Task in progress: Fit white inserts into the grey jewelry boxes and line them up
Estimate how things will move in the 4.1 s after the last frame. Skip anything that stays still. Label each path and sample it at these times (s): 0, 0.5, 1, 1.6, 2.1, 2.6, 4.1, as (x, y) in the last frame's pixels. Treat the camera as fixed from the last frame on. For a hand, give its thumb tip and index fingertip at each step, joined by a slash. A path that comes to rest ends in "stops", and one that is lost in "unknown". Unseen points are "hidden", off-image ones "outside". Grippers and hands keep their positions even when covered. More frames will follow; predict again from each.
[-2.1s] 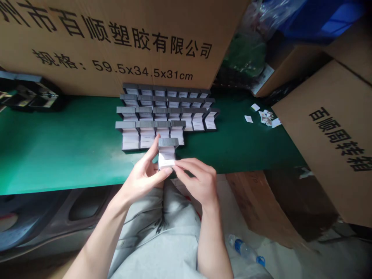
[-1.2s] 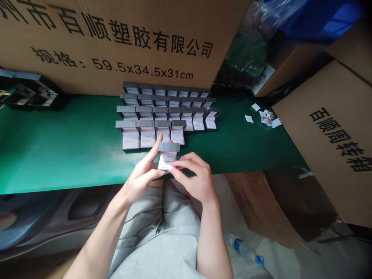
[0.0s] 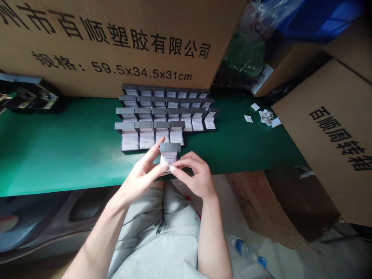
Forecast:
grey hinged jewelry box: (169, 156) (167, 156) (163, 155) (164, 158) (163, 158) (166, 156) (190, 137)
white box insert: (169, 164) (166, 163) (168, 162) (168, 164) (168, 164) (169, 162) (190, 140)
left hand: (167, 162)/(162, 138) (168, 164)/(160, 136) (164, 161)/(159, 136) (163, 158)/(163, 164) (167, 158)/(170, 155) (169, 157)/(172, 154) (174, 160)/(179, 158)
right hand: (172, 169)/(172, 167) (173, 167)/(180, 165) (171, 165)/(178, 172) (172, 166)/(183, 174) (170, 168)/(182, 175) (173, 166)/(183, 175) (187, 148)/(192, 145)

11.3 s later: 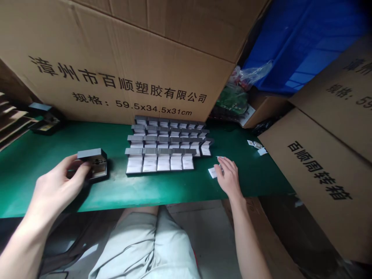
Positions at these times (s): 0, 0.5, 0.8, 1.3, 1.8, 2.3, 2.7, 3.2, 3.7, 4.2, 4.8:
grey hinged jewelry box: (94, 164) (96, 166) (95, 166) (99, 165) (103, 171) (113, 180) (146, 194) (145, 194) (147, 197) (147, 195) (139, 196)
white box insert: hidden hidden hidden (227, 159) (163, 185) (155, 190) (151, 193) (146, 194) (145, 199) (144, 202) (141, 196)
left hand: (88, 164)/(85, 159) (90, 165)/(86, 160) (91, 165)/(87, 162) (91, 164)/(85, 162) (94, 169)/(91, 165) (111, 176)/(108, 172) (142, 188)/(139, 182) (142, 189)/(138, 184) (145, 193)/(144, 186) (147, 198)/(149, 175) (143, 196)/(147, 182)
right hand: (216, 165)/(215, 160) (216, 165)/(214, 161) (212, 166)/(212, 162) (227, 167)/(229, 158) (175, 185)/(168, 183) (162, 189)/(163, 188) (158, 193)/(167, 180) (152, 194)/(159, 178) (150, 199)/(156, 177) (148, 197)/(150, 182) (149, 198)/(148, 184)

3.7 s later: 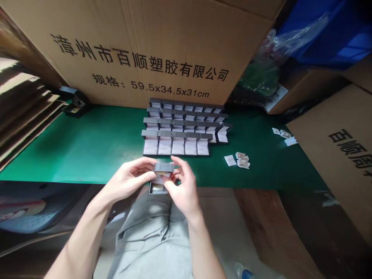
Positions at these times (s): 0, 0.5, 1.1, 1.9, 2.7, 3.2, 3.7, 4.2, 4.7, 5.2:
grey hinged jewelry box: (161, 177) (161, 175) (154, 174) (160, 169) (161, 171) (161, 170) (156, 166) stops
white box insert: (160, 178) (158, 180) (155, 175) (159, 169) (159, 173) (156, 172) (155, 167) (156, 167) (156, 168) (160, 167)
left hand: (160, 172)/(159, 166) (162, 177)/(163, 156) (158, 175)/(161, 163) (159, 186)/(160, 153) (163, 185)/(163, 156) (159, 175)/(163, 155) (156, 169)/(156, 152) (154, 166)/(155, 151) (152, 166)/(157, 152) (158, 178)/(157, 151)
right hand: (164, 178)/(169, 158) (162, 176)/(164, 163) (163, 177)/(162, 164) (164, 172)/(161, 167) (165, 171)/(163, 171) (163, 173)/(160, 169) (166, 173)/(160, 167) (157, 179)/(155, 176) (159, 177)/(153, 176) (162, 172)/(163, 163)

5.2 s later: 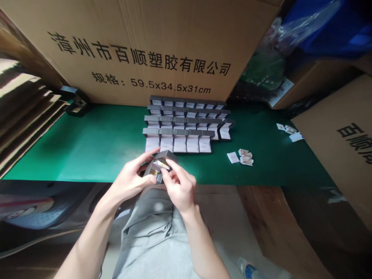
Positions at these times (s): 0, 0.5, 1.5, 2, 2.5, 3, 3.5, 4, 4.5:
grey hinged jewelry box: (159, 166) (160, 165) (161, 164) (161, 165) (161, 164) (161, 165) (155, 163) (151, 161) (153, 165)
white box insert: (162, 165) (159, 167) (157, 168) (159, 169) (160, 170) (158, 169) (154, 165) (150, 163) (153, 165)
left hand: (160, 176)/(159, 149) (164, 179)/(159, 148) (162, 170)/(157, 149) (161, 169)/(161, 153) (160, 167)/(159, 156) (161, 168)/(159, 158) (159, 162)/(155, 156) (157, 162)/(151, 156) (158, 166)/(151, 160)
right hand: (164, 170)/(165, 161) (165, 172)/(160, 171) (166, 174)/(158, 171) (166, 173)/(158, 167) (166, 173)/(158, 170) (163, 172)/(157, 167) (166, 173)/(160, 167) (170, 170)/(163, 164) (168, 171)/(162, 165)

